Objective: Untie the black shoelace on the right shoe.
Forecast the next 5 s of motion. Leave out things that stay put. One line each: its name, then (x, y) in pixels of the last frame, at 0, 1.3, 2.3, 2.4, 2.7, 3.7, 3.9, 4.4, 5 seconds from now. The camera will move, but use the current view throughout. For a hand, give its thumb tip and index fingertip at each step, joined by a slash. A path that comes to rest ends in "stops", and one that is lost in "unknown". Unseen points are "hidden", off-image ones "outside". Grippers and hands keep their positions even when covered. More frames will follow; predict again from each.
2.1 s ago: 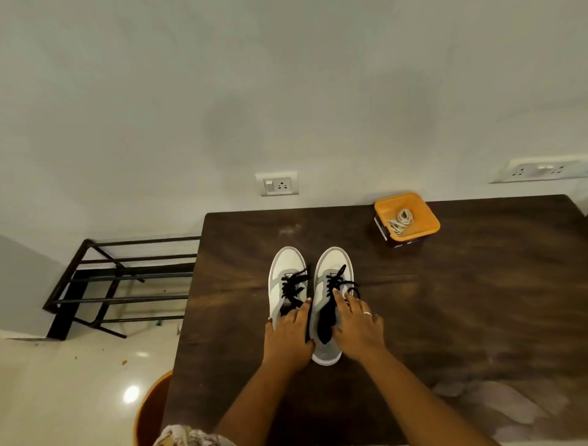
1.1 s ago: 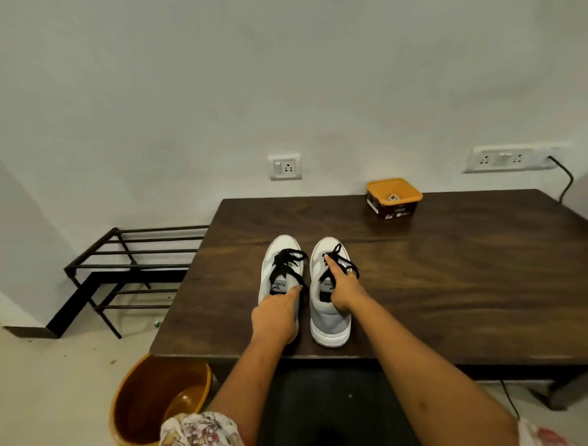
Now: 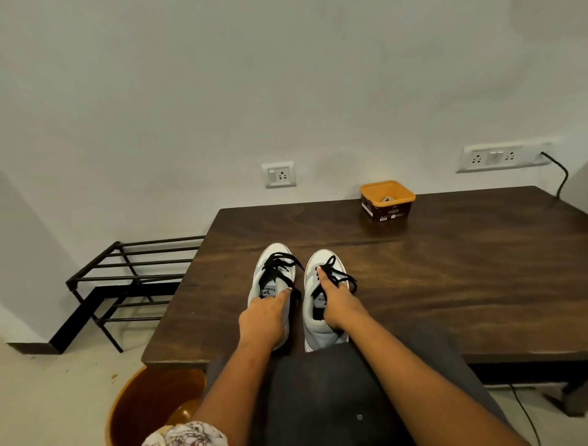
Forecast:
grey and white sneaker: (273, 290) (251, 270) (244, 279) stops
grey and white sneaker: (324, 302) (313, 293) (318, 297) (318, 296) (317, 296) (315, 298) stops
black shoelace: (334, 274) (318, 269) (333, 271) (335, 268) (332, 272) (335, 274) (331, 279) (319, 275) (317, 278)
left hand: (284, 312)/(289, 282) (260, 288)/(267, 267) (307, 268)/(313, 256) (307, 267)/(312, 255) (298, 266)/(306, 255) (298, 267)/(308, 257) (300, 268)/(311, 257) (299, 251)/(306, 252) (273, 291)/(266, 293)
right hand: (334, 311)/(318, 266) (324, 280)/(321, 266) (347, 240)/(338, 234) (350, 236)/(344, 226) (350, 223)/(342, 231) (368, 214)/(363, 225) (334, 243)/(337, 251) (322, 269)/(326, 275) (343, 262)/(335, 258)

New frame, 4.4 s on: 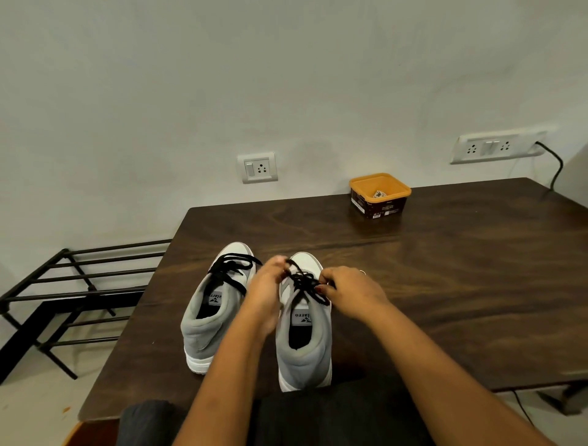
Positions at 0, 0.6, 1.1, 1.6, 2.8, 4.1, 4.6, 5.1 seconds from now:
grey and white sneaker: (304, 323) (304, 323) (305, 327) (308, 328) (305, 317) (302, 318) (302, 320) (318, 329)
left hand: (287, 263)/(296, 266) (255, 315)/(246, 316) (297, 291)/(303, 281) (292, 289)/(296, 280) (248, 242)/(254, 239) (296, 278)/(300, 273) (300, 281)/(304, 280) (305, 285)/(304, 287)
right hand: (316, 283)/(322, 291) (340, 273)/(331, 268) (302, 296)/(304, 291) (301, 293)/(310, 292) (376, 254)/(374, 239) (305, 286)/(302, 279) (310, 285)/(309, 285) (320, 280)/(315, 278)

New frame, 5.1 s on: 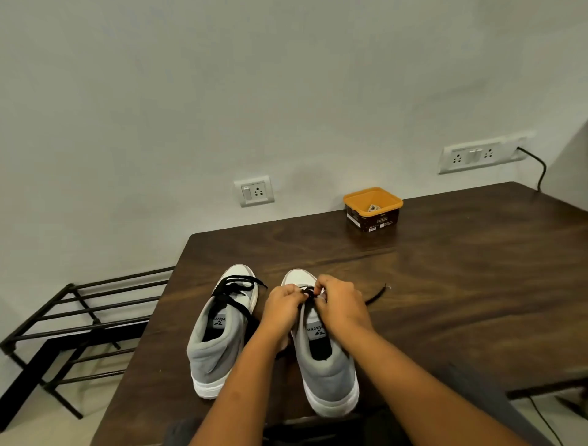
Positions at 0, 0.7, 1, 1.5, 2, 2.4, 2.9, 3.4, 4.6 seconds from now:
grey and white sneaker: (320, 343) (321, 331) (319, 331) (320, 333) (318, 331) stops
black shoelace: (309, 293) (307, 285) (304, 286) (312, 293) (301, 286) (301, 291) (301, 286) (293, 297) (304, 290)
left hand: (305, 301)/(304, 303) (295, 278)/(307, 269) (292, 283)/(280, 267) (308, 293)/(316, 278) (244, 266)/(249, 266) (279, 267)/(284, 267) (269, 265)/(279, 269) (262, 290)/(266, 284) (292, 295)/(296, 299)
right hand: (320, 295)/(314, 293) (321, 293)/(320, 291) (319, 295)/(320, 295) (315, 293)/(319, 291) (319, 294)/(320, 294) (317, 295)/(317, 294) (318, 296)/(318, 295) (321, 292)/(303, 285) (303, 298)/(304, 291)

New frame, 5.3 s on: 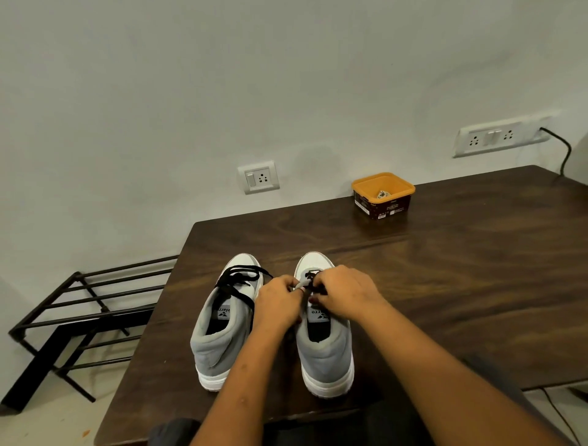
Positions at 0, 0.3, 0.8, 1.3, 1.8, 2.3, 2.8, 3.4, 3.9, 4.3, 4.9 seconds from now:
black shoelace: (313, 282) (333, 268) (344, 283) (321, 283) (312, 275) (305, 274) (309, 276) (312, 274) (311, 280) (319, 275) (304, 286)
left hand: (301, 287)/(304, 290) (300, 286)/(303, 290) (307, 283)/(313, 268) (316, 278)/(315, 279) (308, 272)/(306, 280) (299, 274)/(309, 271) (310, 281)/(317, 275) (289, 271)/(296, 265) (318, 279)/(317, 277) (314, 272)/(317, 278) (271, 248)/(273, 251)
right hand: (310, 292)/(311, 287) (359, 225)/(351, 237) (349, 251)/(344, 258) (323, 291)/(331, 290) (326, 279)/(324, 284) (324, 278)/(328, 284) (329, 280)/(330, 284) (336, 277)/(335, 280) (334, 276)/(333, 280) (333, 276)/(332, 279) (337, 277)/(339, 283)

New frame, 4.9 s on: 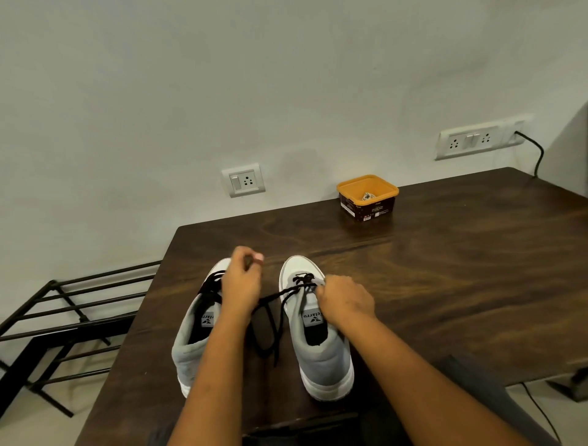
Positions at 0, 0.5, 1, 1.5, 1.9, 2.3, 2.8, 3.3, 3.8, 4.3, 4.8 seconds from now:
black shoelace: (288, 291) (310, 279) (285, 295) (300, 283) (315, 279) (318, 277) (302, 282) (323, 275) (302, 280) (301, 278) (324, 274)
left hand: (255, 253)/(257, 256) (306, 278)/(307, 279) (252, 291)/(253, 300) (300, 302)/(296, 286) (299, 290)/(301, 279) (295, 289)/(295, 280) (295, 288)/(299, 285) stops
right hand: (322, 281)/(324, 286) (321, 286)/(315, 284) (320, 282)/(310, 268) (309, 284)/(309, 283) (321, 268)/(327, 284) (339, 265)/(330, 265) (302, 280)/(306, 277) (374, 247)/(361, 240) (301, 286)/(300, 279) (304, 283)/(301, 281) (361, 234)/(357, 234)

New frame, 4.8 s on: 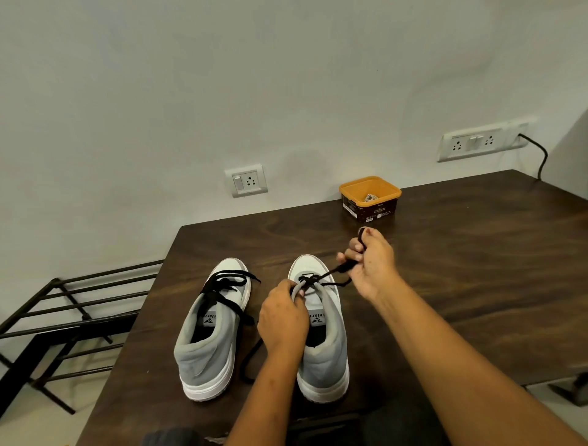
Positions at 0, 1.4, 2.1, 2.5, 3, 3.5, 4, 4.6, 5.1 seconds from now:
black shoelace: (326, 275) (312, 281) (300, 280) (304, 282) (313, 282) (292, 291) (315, 283) (305, 282) (300, 277)
left hand: (297, 287)/(299, 286) (303, 280)/(306, 273) (302, 279)/(300, 288) (294, 271)/(286, 270) (306, 280)/(311, 284) (255, 262)/(258, 273) (311, 277)/(313, 281) (298, 271)/(299, 263) (282, 263)/(288, 259)
right hand: (363, 235)/(360, 235) (324, 280)/(323, 268) (317, 287)/(317, 285) (328, 287)/(327, 287) (322, 287)/(322, 286) (327, 287)/(326, 284) stops

